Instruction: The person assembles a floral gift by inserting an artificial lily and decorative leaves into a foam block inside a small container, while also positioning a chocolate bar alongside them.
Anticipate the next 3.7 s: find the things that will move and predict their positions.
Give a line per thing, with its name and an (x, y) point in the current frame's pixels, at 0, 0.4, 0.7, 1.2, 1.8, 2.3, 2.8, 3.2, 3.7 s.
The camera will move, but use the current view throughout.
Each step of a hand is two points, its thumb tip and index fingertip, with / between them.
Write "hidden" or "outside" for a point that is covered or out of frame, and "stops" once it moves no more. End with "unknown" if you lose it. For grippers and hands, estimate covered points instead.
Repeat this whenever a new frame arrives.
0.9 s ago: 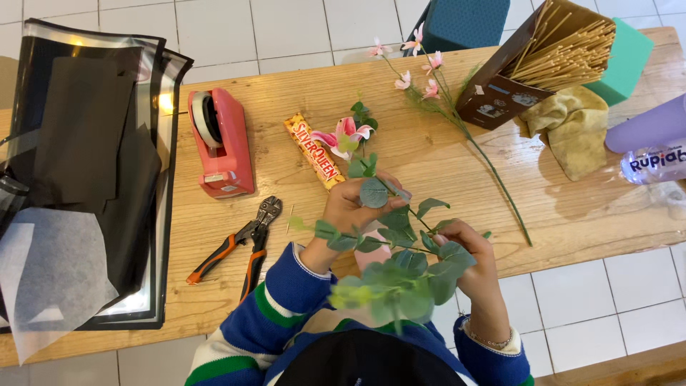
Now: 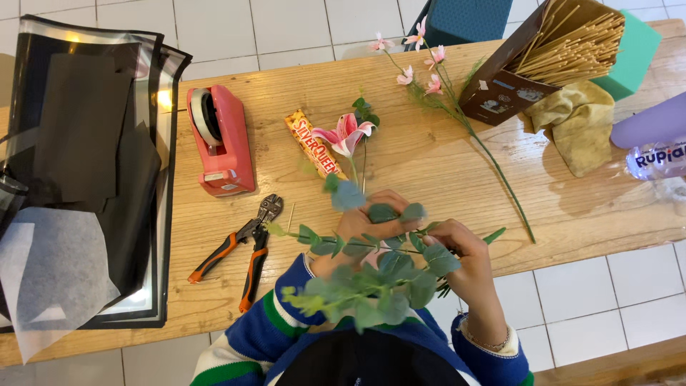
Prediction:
artificial eucalyptus leaf branch: (386, 259) (390, 267) (384, 264) (389, 259) (388, 269) (374, 270) (375, 274) (385, 266) (552, 175)
left hand: (415, 221)/(415, 209) (407, 218)/(404, 211) (395, 213)/(388, 214) (372, 201)/(367, 204) (384, 234)/(392, 203) (411, 242)/(410, 233) (386, 220)/(394, 225) (384, 218)/(390, 197) (349, 219)/(353, 212)
right hand: (424, 237)/(426, 238) (424, 239)/(426, 240) (416, 237)/(418, 238) (424, 237)/(423, 238) (420, 239)/(420, 244) (419, 244)/(416, 239) (418, 250)/(414, 250) (435, 241)/(430, 238) (586, 208)/(586, 206)

